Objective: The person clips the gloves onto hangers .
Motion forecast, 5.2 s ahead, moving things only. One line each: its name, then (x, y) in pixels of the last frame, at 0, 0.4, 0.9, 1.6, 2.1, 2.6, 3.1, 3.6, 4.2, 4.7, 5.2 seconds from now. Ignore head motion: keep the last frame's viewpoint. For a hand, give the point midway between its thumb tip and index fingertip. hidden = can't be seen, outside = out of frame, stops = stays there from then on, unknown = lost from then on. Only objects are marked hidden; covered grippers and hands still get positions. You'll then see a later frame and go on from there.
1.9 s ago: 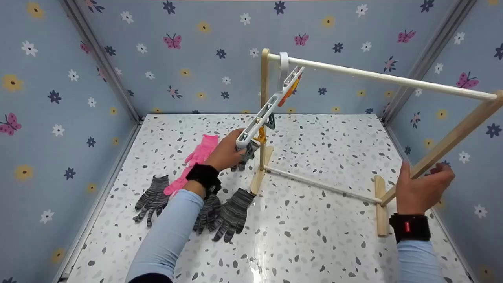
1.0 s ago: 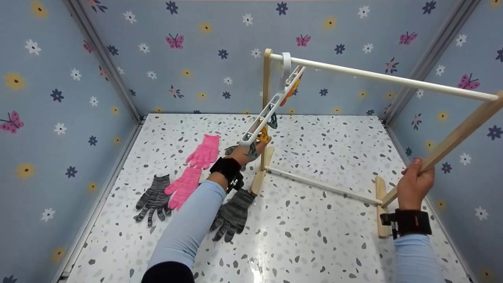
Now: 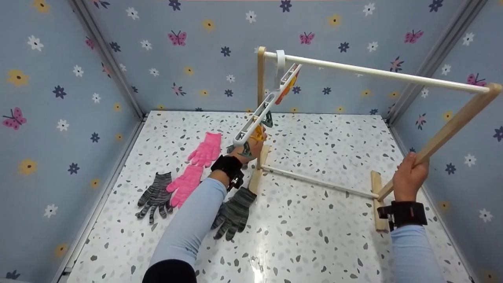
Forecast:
wooden rack with white rails: (365, 71) (358, 69) (350, 68) (347, 64) (333, 63) (320, 62) (309, 62) (297, 61) stops
white clip hanger: (268, 102) (260, 102) (253, 104) (254, 100) (240, 102) (232, 102) (221, 104) (213, 104) stops
right hand: (404, 149) (396, 144) (389, 141) (386, 137) (374, 134) (363, 131) (354, 128) (346, 126) stops

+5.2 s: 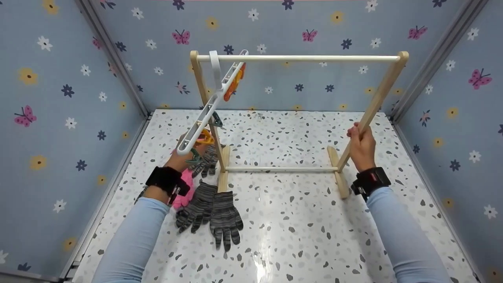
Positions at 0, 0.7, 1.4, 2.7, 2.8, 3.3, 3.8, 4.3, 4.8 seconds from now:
left hand: (207, 135) (194, 133) (180, 135) (198, 155) stops
right hand: (349, 122) (349, 122) (349, 122) (348, 122) (347, 123) (351, 125) (346, 128) (316, 132) (281, 147)

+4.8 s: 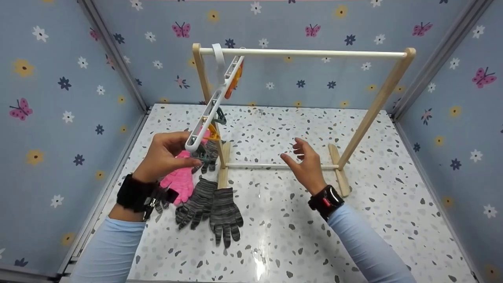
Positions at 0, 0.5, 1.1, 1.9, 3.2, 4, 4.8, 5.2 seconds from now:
white clip hanger: (217, 97) (217, 98) (218, 97) (218, 97) (220, 96) (225, 93) (227, 90) (227, 89)
grey knit glove: (226, 215) (226, 215) (226, 215) (226, 215) (235, 213) (249, 197) (263, 184) (269, 180)
left hand: (198, 151) (197, 152) (197, 153) (198, 154) (206, 154) (220, 155) (240, 153) (248, 149)
right hand: (283, 143) (253, 160) (235, 174) (223, 187) (226, 189) (241, 175) (253, 165) (261, 161)

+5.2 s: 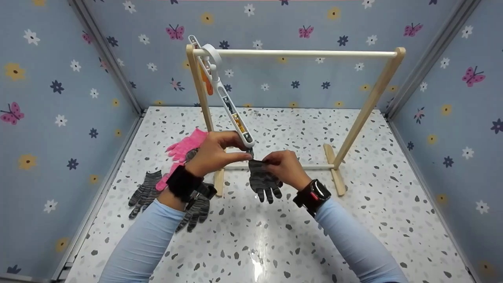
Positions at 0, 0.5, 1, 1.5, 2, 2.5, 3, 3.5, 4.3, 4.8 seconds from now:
grey knit glove: (264, 180) (268, 177) (273, 173) (275, 172) (275, 172) (273, 173) (272, 172) (274, 171) stops
left hand: (244, 150) (251, 146) (258, 143) (266, 141) (266, 140) (266, 138) (265, 137) (265, 137) (265, 143) (266, 143)
right hand: (256, 162) (262, 158) (267, 155) (270, 154) (271, 154) (270, 154) (269, 153) (270, 150) (269, 151) (274, 150)

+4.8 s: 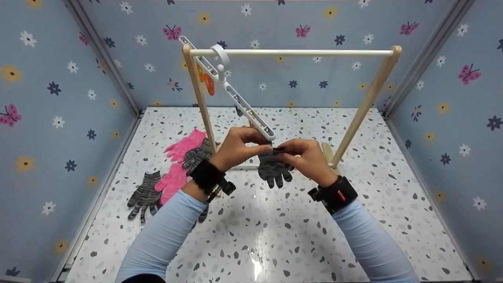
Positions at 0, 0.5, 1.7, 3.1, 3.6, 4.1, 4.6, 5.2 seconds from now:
white clip hanger: (228, 89) (229, 89) (260, 89) (285, 89) (286, 88) (288, 87) (292, 88) (296, 88)
grey knit glove: (274, 167) (276, 166) (287, 178) (268, 177) (291, 174) stops
left hand: (264, 142) (266, 142) (276, 150) (263, 151) (240, 141) (222, 145) (212, 151) (207, 165)
right hand: (272, 149) (282, 141) (285, 127) (270, 129) (276, 130) (282, 129) (284, 130) (289, 129)

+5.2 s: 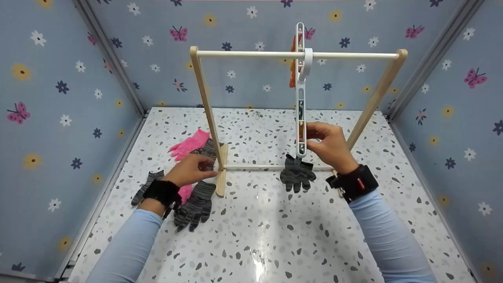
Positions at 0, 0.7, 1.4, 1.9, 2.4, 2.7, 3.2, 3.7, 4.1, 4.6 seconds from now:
grey knit glove: (196, 206) (196, 206) (197, 208) (197, 207) (197, 206) (198, 207) (198, 206) (203, 200) (212, 192) (230, 180)
left hand: (211, 165) (203, 178) (199, 182) (199, 182) (199, 185) (199, 184) (196, 182) (198, 177) (208, 170) (222, 161)

